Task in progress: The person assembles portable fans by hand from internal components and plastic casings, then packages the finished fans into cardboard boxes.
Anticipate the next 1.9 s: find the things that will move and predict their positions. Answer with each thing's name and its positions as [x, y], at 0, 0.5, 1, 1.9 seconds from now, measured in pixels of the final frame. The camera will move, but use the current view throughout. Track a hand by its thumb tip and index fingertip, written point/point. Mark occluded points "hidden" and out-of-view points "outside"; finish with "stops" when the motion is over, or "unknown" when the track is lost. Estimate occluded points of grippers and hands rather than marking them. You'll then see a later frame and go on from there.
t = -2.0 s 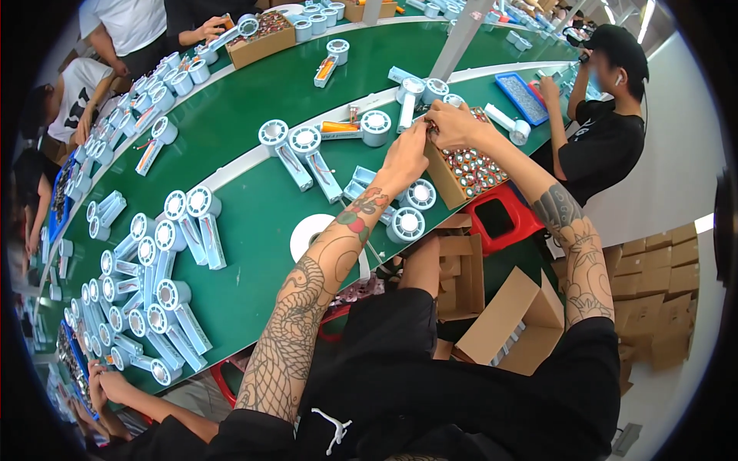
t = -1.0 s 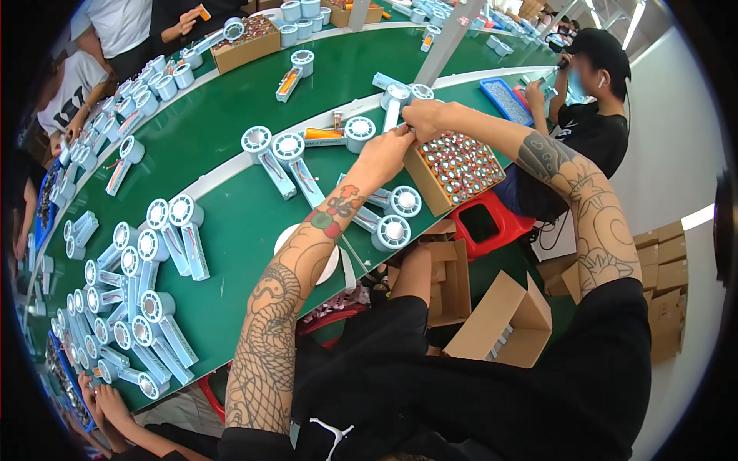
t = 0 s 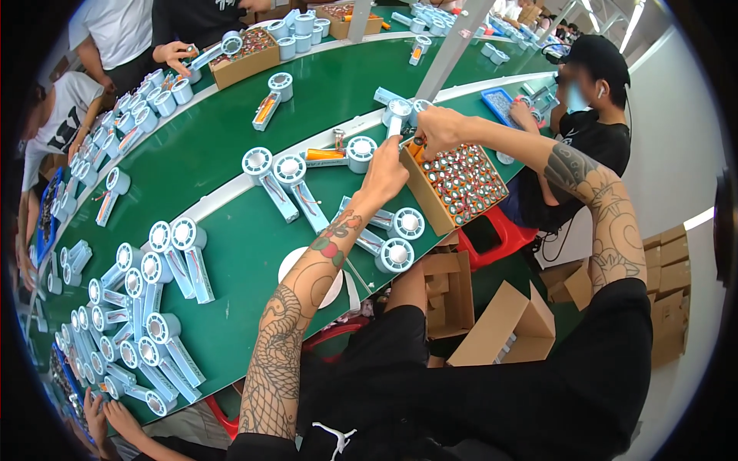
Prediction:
bunch of orange batteries: [415, 148] [423, 136] [400, 173] [388, 181]
left hand: [401, 164]/[407, 145] [433, 151]/[428, 131] [419, 143]/[409, 131] [339, 287]/[350, 287]
right hand: [430, 156]/[433, 143] [435, 146]/[434, 137] [399, 155]/[398, 152] [389, 321]/[378, 316]

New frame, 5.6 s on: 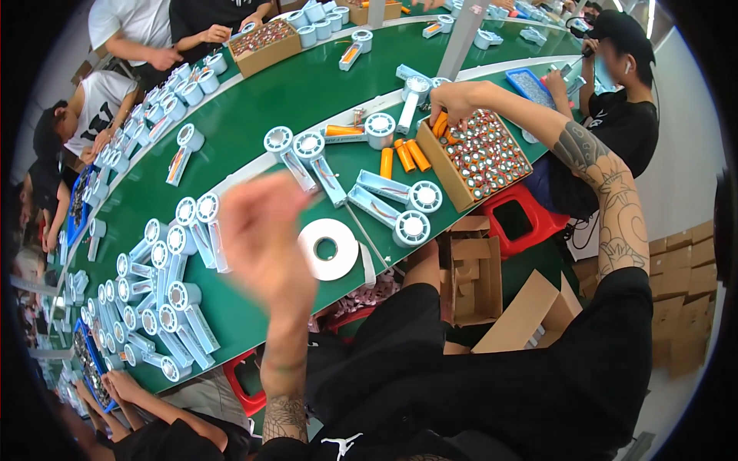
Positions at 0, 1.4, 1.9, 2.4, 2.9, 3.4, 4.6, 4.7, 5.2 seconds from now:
white tape roll: [326, 249] [326, 249] [326, 249] [326, 249] [326, 249] [326, 249] [325, 247] [324, 250] [312, 282]
light blue fan casing: [393, 218] [393, 218] [393, 218] [402, 222] [418, 233] [263, 302] [241, 306] stops
light blue fan casing: [402, 191] [402, 191] [402, 191] [410, 190] [421, 193] [233, 290] [218, 309] stops
bunch of orange batteries: [404, 158] [404, 158] [385, 167] [395, 160] stops
bunch of orange batteries: [441, 124] [394, 152] stops
left hand: [285, 212]/[272, 199] [399, 163]/[386, 160] [378, 174]/[371, 150] [375, 210]/[392, 189] [382, 215]/[388, 196] [271, 314]/[233, 301] [334, 279]/[328, 251] [333, 281]/[323, 254] [336, 297]/[314, 276]
right hand: [456, 123]/[436, 127] [405, 142]/[388, 159] [412, 167]/[400, 148] [387, 243]/[416, 183] [408, 246]/[415, 199] [286, 300]/[233, 295] [379, 260]/[375, 252] [383, 271]/[377, 264] [401, 201]/[408, 193]

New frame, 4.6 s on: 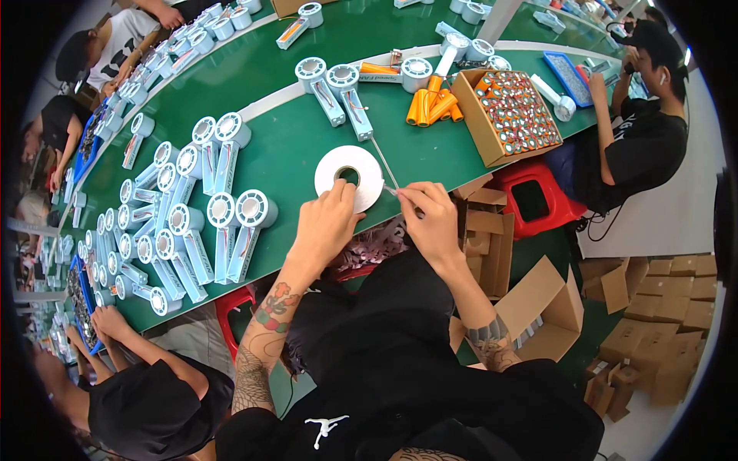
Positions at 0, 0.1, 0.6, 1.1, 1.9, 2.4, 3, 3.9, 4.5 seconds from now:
white tape roll: [348, 179] [348, 181] [328, 213] [318, 215] [325, 207] [327, 210] [323, 200] [336, 209] [379, 183]
orange battery with wire: hidden hidden [451, 108] [440, 111] [360, 208] [343, 208] [348, 194] [391, 199] [443, 177]
left hand: [352, 215]/[351, 183] [350, 216]/[345, 186] [352, 233]/[332, 207] [345, 239]/[326, 216] [351, 240]/[331, 220] [351, 245]/[332, 219] [352, 230]/[331, 216] [373, 236]/[349, 231] [415, 226]/[392, 215]
right hand: [404, 199]/[401, 190] [407, 210]/[403, 200] [436, 143]/[443, 137] [438, 125]/[441, 110] [371, 223]/[370, 195] [358, 221]/[355, 201] [348, 191]/[371, 187] [394, 200]/[403, 182] [442, 169]/[447, 168]

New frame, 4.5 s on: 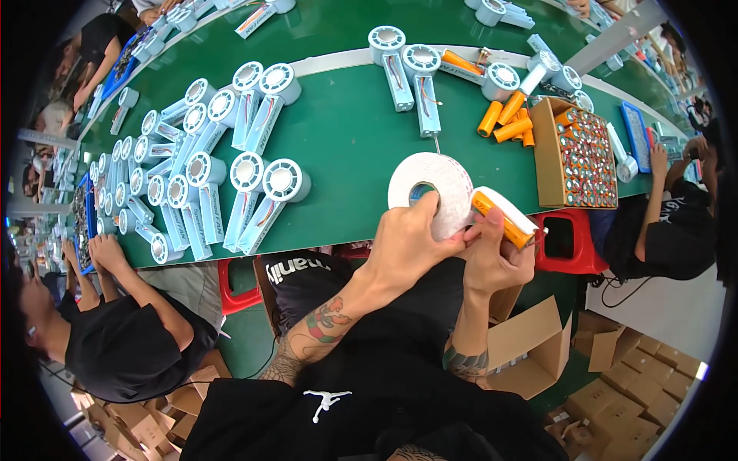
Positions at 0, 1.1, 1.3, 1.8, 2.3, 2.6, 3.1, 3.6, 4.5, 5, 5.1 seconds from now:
white tape roll: [430, 195] [462, 176] stops
light blue fan casing: [273, 203] [282, 214] [308, 222] [327, 214] [326, 218] [323, 218] [324, 221] [320, 221] [318, 220] [311, 219] [310, 220]
orange battery with wire: [503, 218] [297, 279] [338, 285] [383, 249] [383, 228] [390, 221] [359, 215] [368, 221] [373, 228] [346, 218] [345, 221]
left hand: [453, 251]/[434, 233] [272, 230]/[274, 225] [306, 228]/[303, 220] [319, 223]/[312, 217] [325, 221]/[322, 217] [318, 208]/[317, 203] stops
right hand: [503, 206]/[507, 205] [308, 285]/[313, 273] [351, 288]/[355, 274] [385, 271]/[384, 245] [386, 232]/[397, 205] [388, 227]/[415, 192] [365, 231]/[374, 200] [378, 237]/[376, 212] [381, 245]/[382, 218] [363, 231]/[353, 209] [360, 230]/[350, 210]

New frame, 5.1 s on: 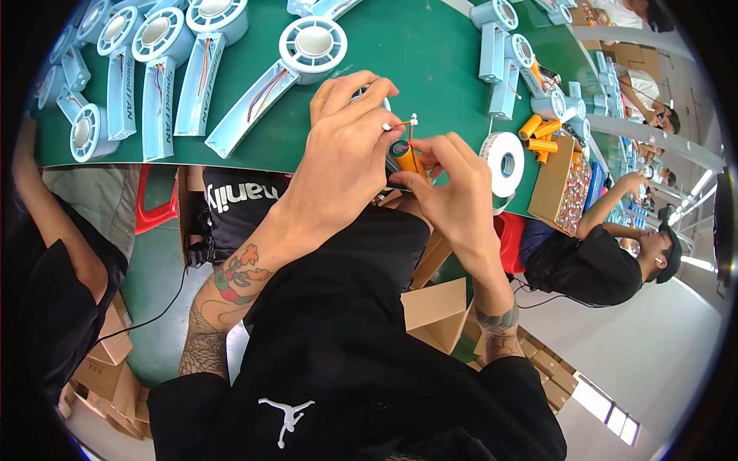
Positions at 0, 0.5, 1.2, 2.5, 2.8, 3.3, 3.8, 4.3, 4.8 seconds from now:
white tape roll: [503, 164] [503, 164] [503, 164] [503, 164] [503, 164] [503, 164] [503, 164] [509, 165] [487, 162]
light blue fan casing: [391, 150] [394, 146] [483, 135] hidden outside outside hidden hidden hidden
orange battery with wire: [408, 163] [409, 164] [498, 186] outside hidden hidden hidden hidden hidden
pair of light blue fan casings: hidden hidden outside outside outside outside [441, 10] [453, 26] [453, 26]
left hand: [390, 135]/[393, 132] [388, 134]/[391, 131] [467, 168]/[490, 117] outside outside outside outside [487, 202]/[510, 196] [460, 187]/[481, 167]
right hand: [404, 176]/[410, 151] [394, 165]/[402, 163] [446, 181]/[441, 151] outside outside outside [402, 33]/[442, 47] [507, 209]/[521, 207] [493, 244]/[502, 240]

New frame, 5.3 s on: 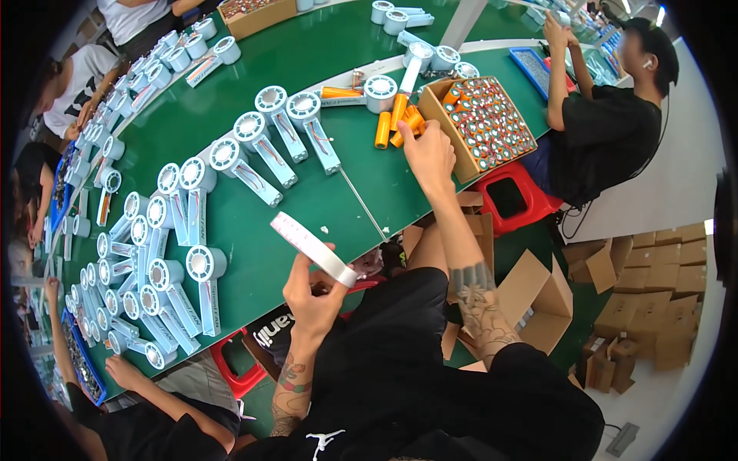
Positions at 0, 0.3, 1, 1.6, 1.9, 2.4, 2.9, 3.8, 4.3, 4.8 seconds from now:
white tape roll: [314, 249] [299, 260] [297, 245] [304, 251] [298, 244] [296, 264] [301, 258] [403, 196] [397, 176] [397, 176]
light blue fan casing: [208, 286] [208, 286] [208, 286] [208, 286] [208, 286] [208, 286] [208, 286] [208, 286] [208, 286] [224, 276]
orange battery with wire: [406, 130] [413, 143] [331, 267] [325, 263] [310, 246] [296, 240] [330, 243] [514, 153] [380, 264] [275, 312]
left hand: [346, 272]/[328, 247] [331, 283]/[315, 260] [330, 277]/[308, 258] [337, 287]/[318, 265] [330, 271]/[308, 253] [329, 289]/[311, 273] [340, 273]/[319, 267] [430, 233]/[416, 209] [266, 303]/[256, 292] [270, 304]/[250, 294]
right hand: [412, 131]/[427, 132] [420, 135]/[422, 129] [338, 256]/[341, 242] [325, 248]/[343, 239] [309, 236]/[331, 228] [291, 231]/[306, 219] [337, 236]/[349, 220] [499, 154]/[509, 143] [395, 269]/[398, 237] [301, 323]/[291, 298]

